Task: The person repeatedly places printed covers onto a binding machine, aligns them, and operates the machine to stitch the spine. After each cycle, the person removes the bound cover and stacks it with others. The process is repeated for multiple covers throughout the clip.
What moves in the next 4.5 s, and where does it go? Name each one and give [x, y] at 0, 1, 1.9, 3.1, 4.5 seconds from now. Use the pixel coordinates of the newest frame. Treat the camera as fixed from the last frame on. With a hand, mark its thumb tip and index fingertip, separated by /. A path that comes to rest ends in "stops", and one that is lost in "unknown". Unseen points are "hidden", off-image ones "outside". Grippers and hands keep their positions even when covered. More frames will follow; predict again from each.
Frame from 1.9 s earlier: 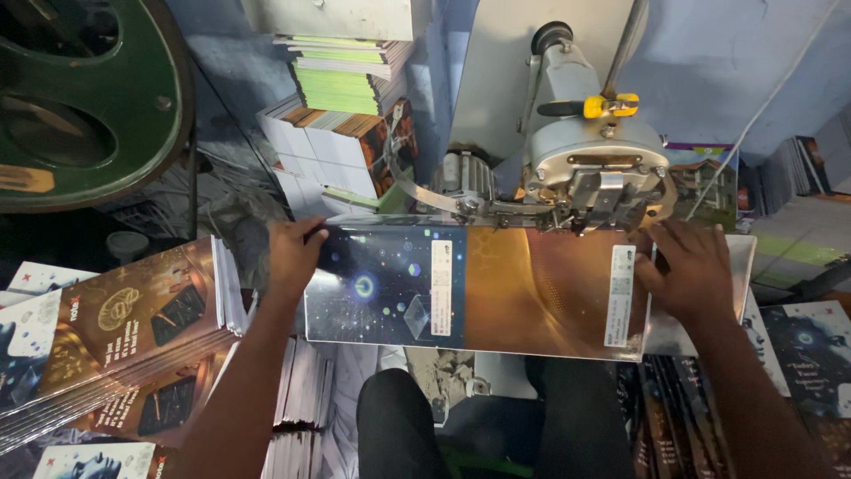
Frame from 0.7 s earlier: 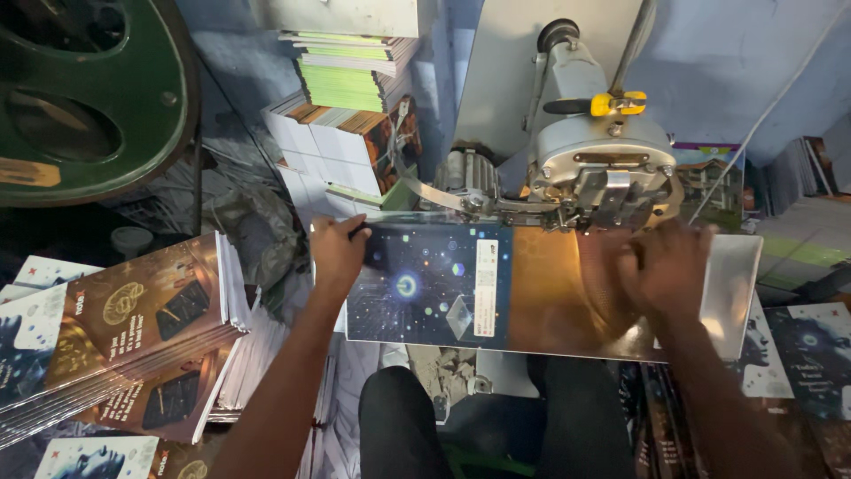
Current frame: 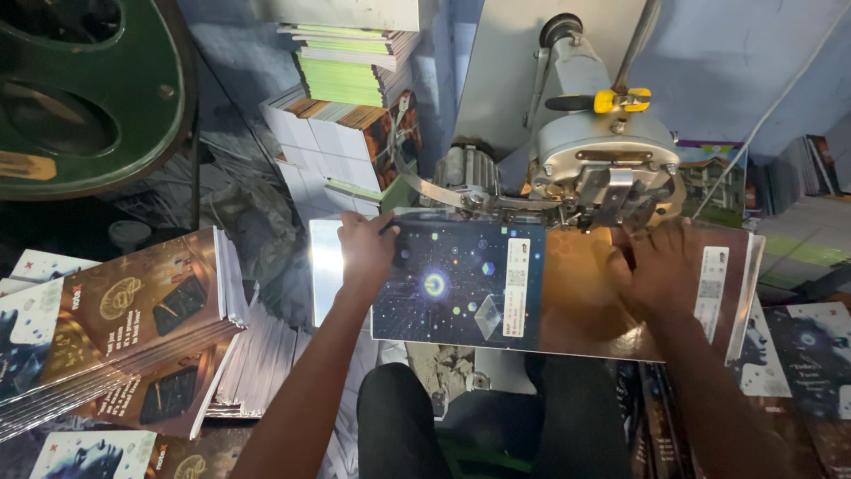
blue and brown printed booklet: [548, 289] [604, 293] [616, 291] [675, 295] [733, 296]
left hand: [395, 231]/[390, 213] [441, 254]/[437, 232] [448, 254]/[452, 234] [504, 272]/[507, 238] [536, 282]/[547, 243]
right hand: [613, 256]/[629, 221] [605, 256]/[614, 225] [606, 256]/[623, 222] [631, 254]/[647, 231] [611, 257]/[630, 225]

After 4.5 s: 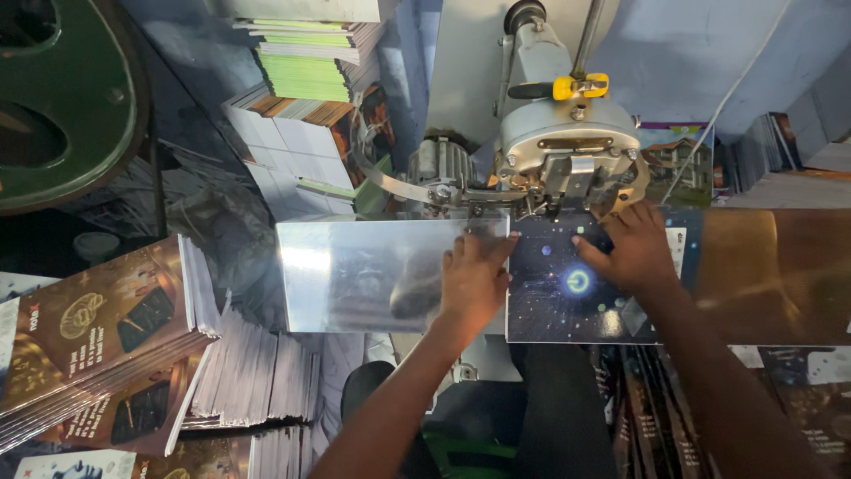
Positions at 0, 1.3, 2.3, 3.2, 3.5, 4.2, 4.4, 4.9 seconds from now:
blue and brown printed booklet: [698, 277] [714, 271] [835, 330] outside [837, 381] stops
left hand: [507, 275]/[515, 235] [516, 277]/[529, 235] [534, 282]/[536, 234] [540, 283]/[542, 238] [539, 284]/[541, 236] [526, 281]/[533, 239] [515, 288]/[521, 244] [433, 278]/[429, 239]
right hand: [579, 245]/[597, 212] [701, 257]/[687, 198] outside [826, 339]/[839, 313] [728, 337]/[741, 308] [667, 263]/[691, 228] [625, 262]/[638, 229] [499, 272]/[492, 244]

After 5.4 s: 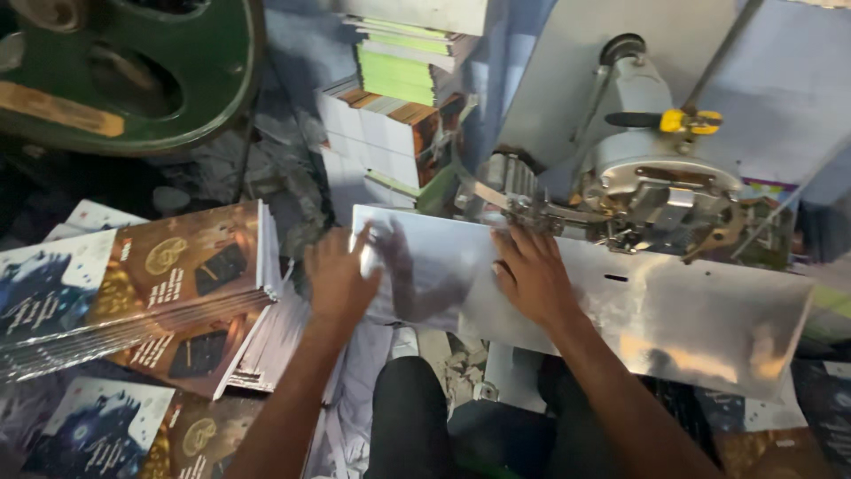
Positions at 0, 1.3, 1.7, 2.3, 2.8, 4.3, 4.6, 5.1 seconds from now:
blue and brown printed booklet: [106, 277] [98, 287] [108, 293] [123, 297] [151, 302] [257, 281] [259, 280] [264, 283]
left hand: [379, 272]/[368, 224] [245, 305]/[229, 288] [245, 316]/[233, 299] [271, 311]/[254, 291] [296, 327]/[278, 302] [341, 230]/[333, 210] [336, 231]/[328, 215] [348, 233]/[341, 211]
right hand: [497, 269]/[497, 234] [480, 272]/[483, 234] [426, 280]/[424, 254] [299, 259]/[290, 271] [307, 275]/[300, 258] [401, 261]/[407, 231] [407, 278]/[408, 260] [420, 296]/[417, 289]

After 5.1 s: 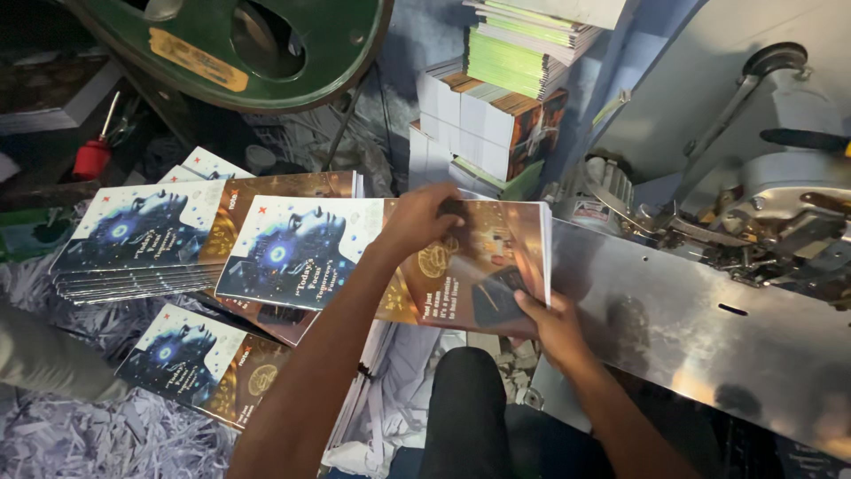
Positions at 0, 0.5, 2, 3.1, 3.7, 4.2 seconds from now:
blue and brown printed booklet: [380, 258] [425, 264] [405, 252] [383, 248] [368, 165] [402, 203]
left hand: [458, 221]/[455, 198] [428, 211]/[397, 198] [202, 261]/[199, 222] [181, 161]/[168, 134] [125, 47]/[96, 10] [241, 85]/[230, 59]
right hand: [520, 298]/[514, 290] [581, 317]/[573, 312] [584, 301]/[579, 299] [606, 280]/[587, 281] [567, 274]/[549, 272] [581, 269]/[564, 259]

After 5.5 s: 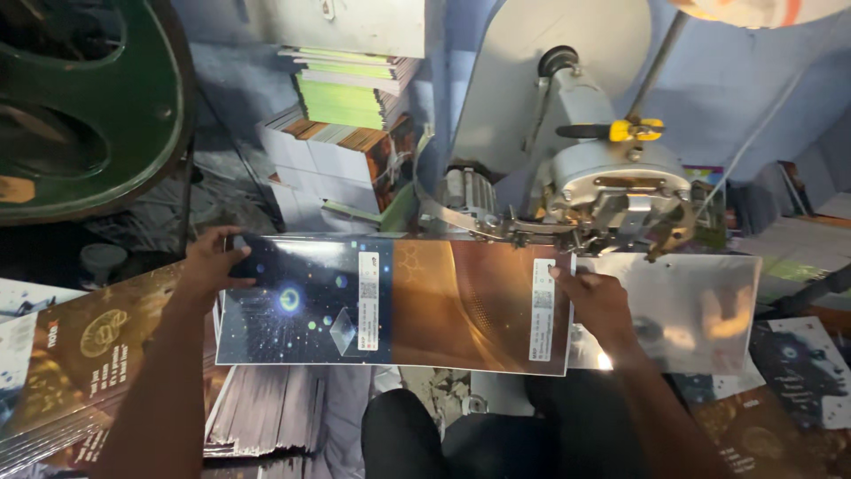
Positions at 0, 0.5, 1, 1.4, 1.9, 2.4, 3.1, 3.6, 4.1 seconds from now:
blue and brown printed booklet: [392, 303] [434, 303] [448, 303] [454, 304] [455, 303] [484, 307] [508, 309] [525, 311] [558, 311]
left hand: [246, 252]/[241, 232] [287, 252]/[281, 231] [301, 250]/[297, 230] [304, 253]/[299, 232] [305, 256]/[300, 233] [334, 259]/[325, 234] [355, 259]/[344, 233] [372, 260]/[362, 233] [401, 263]/[392, 238]
right hand: [556, 274]/[563, 288] [594, 281]/[615, 301] [610, 288]/[623, 250] [617, 288]/[628, 249] [617, 287]/[626, 248] [648, 286]/[661, 250] [673, 286]/[685, 250] [615, 279]/[625, 258] [624, 280]/[636, 249]

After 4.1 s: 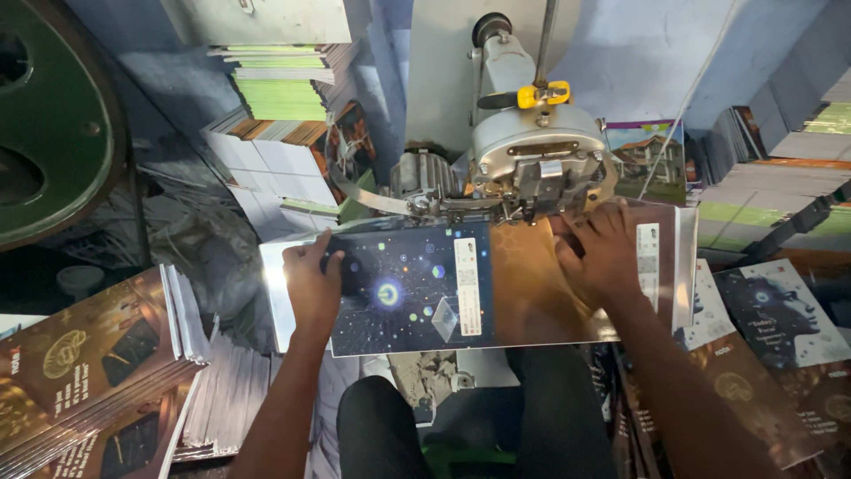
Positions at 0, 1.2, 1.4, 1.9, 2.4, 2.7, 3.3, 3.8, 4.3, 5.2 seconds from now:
blue and brown printed booklet: [497, 283] [530, 282] [544, 283] [559, 280] [559, 280] [586, 279] [618, 273] [620, 273] [650, 273] [681, 264]
left hand: [340, 255]/[327, 231] [374, 266]/[363, 241] [388, 273]/[377, 242] [404, 271]/[393, 240] [408, 273]/[396, 239] [432, 274]/[425, 241] [459, 277]/[457, 244] [461, 275]/[459, 242] [481, 278]/[483, 240] [499, 288]/[505, 249]
right hand: [558, 245]/[567, 213] [536, 245]/[543, 221] [545, 245]/[556, 213] [562, 244]/[575, 225] [558, 241]/[578, 222] [535, 245]/[549, 214] [564, 245]/[575, 215] [564, 241]/[576, 211] [538, 248]/[546, 217] [568, 243]/[578, 219]

